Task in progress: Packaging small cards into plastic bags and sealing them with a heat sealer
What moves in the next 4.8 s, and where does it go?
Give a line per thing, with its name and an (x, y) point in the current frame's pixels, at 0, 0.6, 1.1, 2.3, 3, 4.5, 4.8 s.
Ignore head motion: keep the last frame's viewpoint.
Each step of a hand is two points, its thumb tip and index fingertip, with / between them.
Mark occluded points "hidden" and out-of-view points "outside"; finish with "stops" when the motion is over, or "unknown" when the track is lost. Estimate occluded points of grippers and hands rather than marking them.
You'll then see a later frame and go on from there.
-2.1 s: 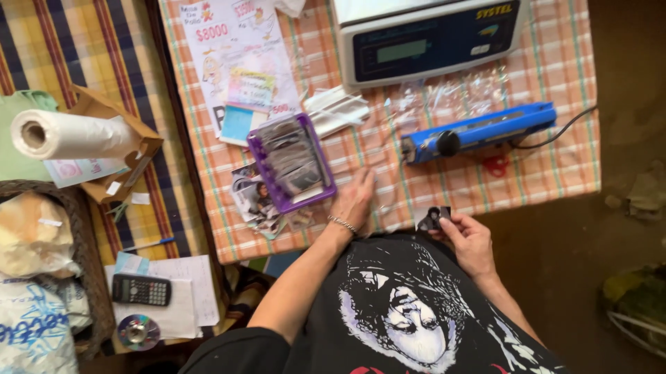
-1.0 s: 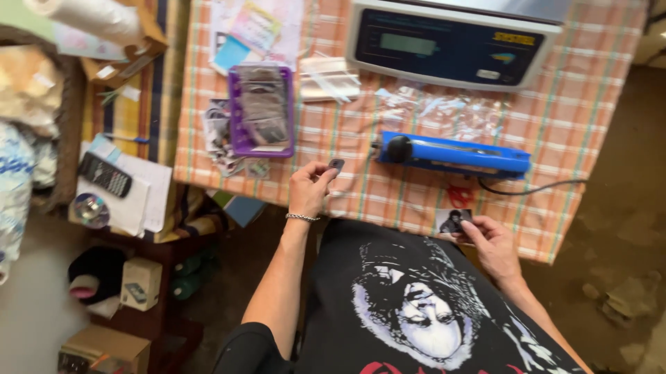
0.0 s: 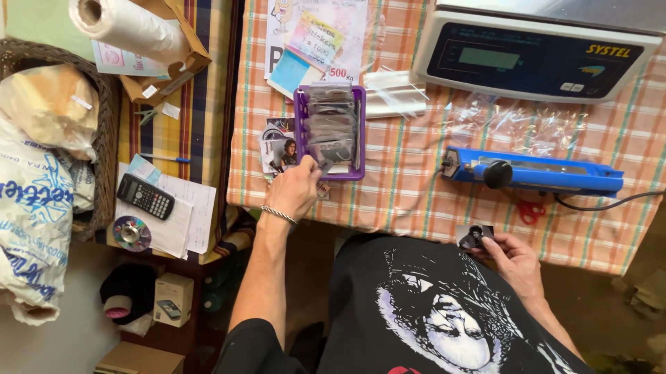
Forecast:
black-and-white portrait card: (476, 236) (465, 232) (473, 230) (554, 260) (623, 130) (665, 136) (665, 136)
small sticker: (308, 150) (312, 151) (296, 191) hidden hidden hidden hidden
left hand: (319, 175)/(314, 177) (311, 158)/(312, 161) (293, 200)/(292, 193) (471, 124)/(468, 127) (520, 138)/(502, 127) (503, 103)/(499, 108) (492, 107)/(488, 110)
right hand: (486, 239)/(484, 237) (476, 234)/(474, 231) (481, 234)/(481, 232) (578, 259)/(574, 256) (650, 128)/(648, 126) (606, 123)/(589, 121) (611, 143)/(604, 127)

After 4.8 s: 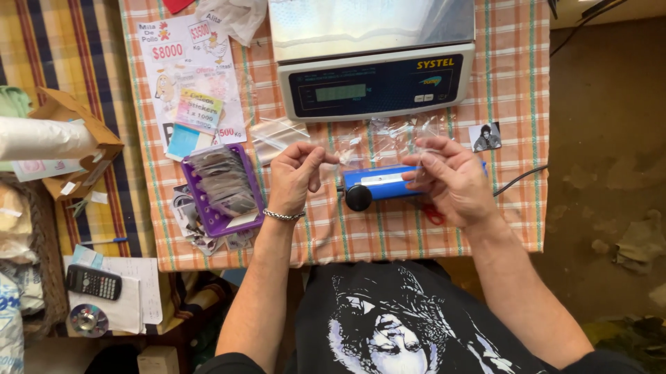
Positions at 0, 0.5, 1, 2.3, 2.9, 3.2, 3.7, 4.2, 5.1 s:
black-and-white portrait card: (485, 136) (478, 138) (485, 135) (528, 149) (553, 161) (541, 159) (550, 188) (539, 175) (550, 201)
clear plastic strip: (364, 159) (328, 167) (358, 146) (330, 162) hidden hidden hidden hidden hidden
clear plastic scrap: hidden hidden hidden hidden hidden hidden (408, 134) (370, 133) (392, 131)
left hand: (321, 148)/(324, 150) (317, 166)/(315, 171) (358, 136)/(355, 132) (320, 178)/(316, 185) (328, 151)/(326, 144) (348, 148)/(348, 142) (391, 135)/(388, 136) (364, 129)/(372, 131) (391, 132)/(396, 130)
right hand: (426, 156)/(420, 143) (478, 128)/(476, 125) (484, 120)/(501, 105) (528, 139)/(532, 145) (554, 154)/(559, 161) (541, 149)/(547, 155) (552, 180)/(557, 187) (542, 168)/(547, 173) (554, 194)/(560, 202)

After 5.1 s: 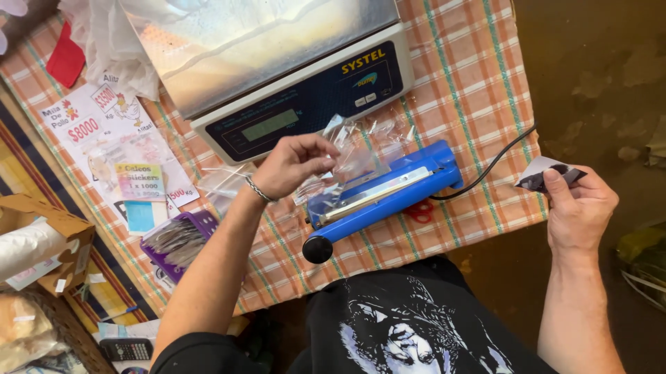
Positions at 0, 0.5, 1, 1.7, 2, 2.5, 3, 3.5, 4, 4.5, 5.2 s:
black-and-white portrait card: (545, 175) (552, 180) (556, 193) (521, 151) (506, 153) (480, 155) (493, 152) (433, 189) (283, 296) (275, 265) (275, 265)
clear plastic bag: hidden hidden hidden hidden hidden hidden hidden (190, 201) (139, 303) (222, 330) (301, 337)
small clear plastic scrap: hidden hidden hidden hidden (315, 182) (312, 174) (299, 190) stops
left hand: (334, 163)/(340, 158) (323, 185)/(340, 179) (387, 139)/(403, 139) (302, 200)/(305, 166) (298, 182)/(300, 179) (288, 177)/(290, 169) (261, 180)/(261, 169) (193, 201)/(189, 209) (122, 306)/(116, 316) (229, 331)/(233, 337) (257, 337)/(264, 341)
right hand: (548, 169)/(557, 174) (557, 174)/(565, 180) (562, 187)/(568, 192) (514, 147)/(525, 143) (492, 149)/(507, 150) (467, 151)/(482, 151) (482, 148)/(495, 147) (414, 197)/(424, 179) (266, 305)/(265, 297) (248, 367)/(228, 330) (324, 309)/(329, 313)

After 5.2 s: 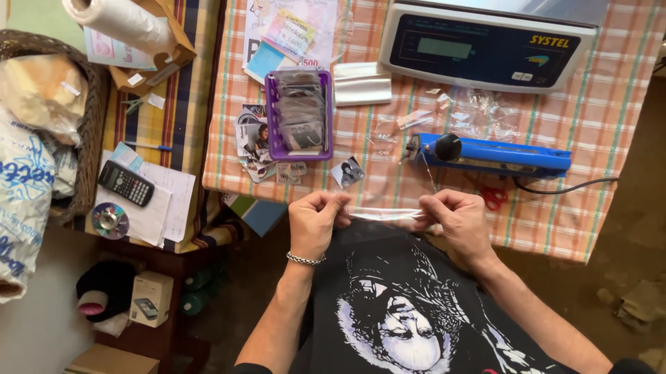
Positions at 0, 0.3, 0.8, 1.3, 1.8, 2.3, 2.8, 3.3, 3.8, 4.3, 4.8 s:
black-and-white portrait card: (348, 172) (348, 172) (348, 172) (348, 172) (351, 175) (365, 188) (510, 193) (497, 186) (493, 189) (506, 165) (527, 207)
clear plastic bag: (383, 214) (383, 229) (403, 227) (415, 224) (429, 214) (459, 200) (493, 201) (495, 198) (496, 198) (528, 170) (549, 215)
left hand: (345, 193)/(345, 202) (364, 213)/(366, 222) (395, 214)/(399, 213) (403, 220)/(401, 223) (352, 189)/(340, 166) (360, 186)/(361, 190) (494, 188)/(490, 193) (487, 179)/(485, 189) (462, 190)/(466, 187) (479, 187)/(480, 148) (478, 245)/(478, 212)
right hand: (421, 199)/(420, 206) (412, 235)/(436, 174) (407, 212)/(415, 192) (434, 211)/(430, 205) (462, 198)/(450, 209) (478, 197)/(469, 200) (507, 205)/(502, 213) (502, 196)/(497, 199) (510, 188)/(501, 189) (592, 167)/(596, 169) (610, 215)/(615, 217)

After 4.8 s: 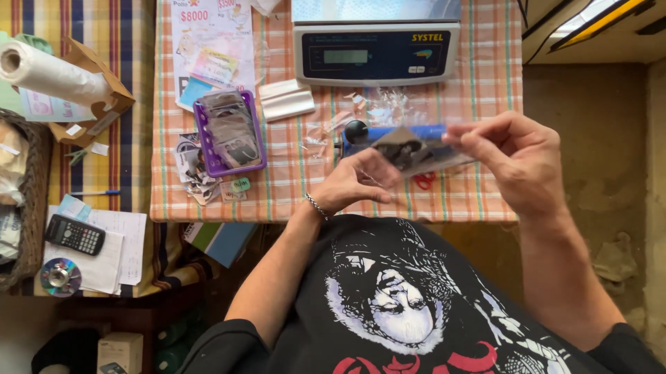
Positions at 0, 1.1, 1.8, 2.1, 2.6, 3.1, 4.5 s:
black-and-white portrait card: (403, 149) (438, 180) (392, 193) (384, 191) (325, 197) (248, 144) (383, 153)
clear plastic bag: (421, 151) (468, 192) (382, 218) (373, 222) (348, 206) (237, 147) (404, 149)
blue heat sealer: (406, 137) (406, 137) (406, 137) (406, 137) (406, 137) (406, 137) (394, 155)
left hand: (391, 202)/(388, 175) (437, 191)/(430, 168) (374, 203)/(371, 186) (365, 202)/(361, 182) (339, 196)/(340, 192) (251, 148)/(259, 164) (388, 150)/(391, 153)
right hand: (463, 138)/(466, 138) (524, 229)/(522, 220) (398, 215)/(398, 207) (389, 211)/(389, 208) (372, 221)/(368, 205) (292, 86)/(289, 77) (348, 141)/(353, 136)

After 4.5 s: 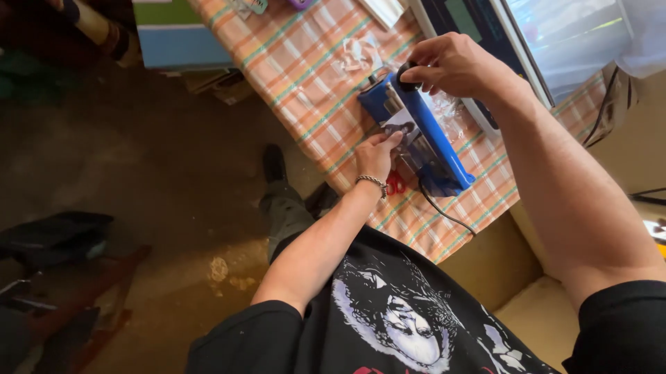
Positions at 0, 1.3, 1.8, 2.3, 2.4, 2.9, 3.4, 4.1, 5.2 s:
black-and-white portrait card: (400, 128) (401, 122) (393, 151) (280, 183) (274, 184) (294, 173) (317, 160) (320, 163) (326, 128)
clear plastic bag: (412, 145) (406, 141) (406, 156) (293, 181) (286, 182) (303, 172) (332, 161) (326, 158) (330, 124)
clear plastic bag offcut: hidden hidden hidden hidden hidden (497, 80) (485, 78) outside hidden
left hand: (401, 132)/(399, 137) (393, 118)/(394, 126) (382, 149)/(382, 158) (269, 188)/(270, 190) (262, 190)/(264, 193) (281, 176)/(281, 179) (316, 171)/(308, 158) (329, 175)/(321, 173) (326, 140)/(326, 150)
right hand: (402, 76)/(409, 79) (392, 76)/(399, 73) (391, 73)/(398, 73) (434, 51)/(422, 55) (424, 92)/(414, 79) (518, 53)/(517, 56) (488, 58)/(491, 63) (361, 6)/outside (398, 61)/(403, 65)

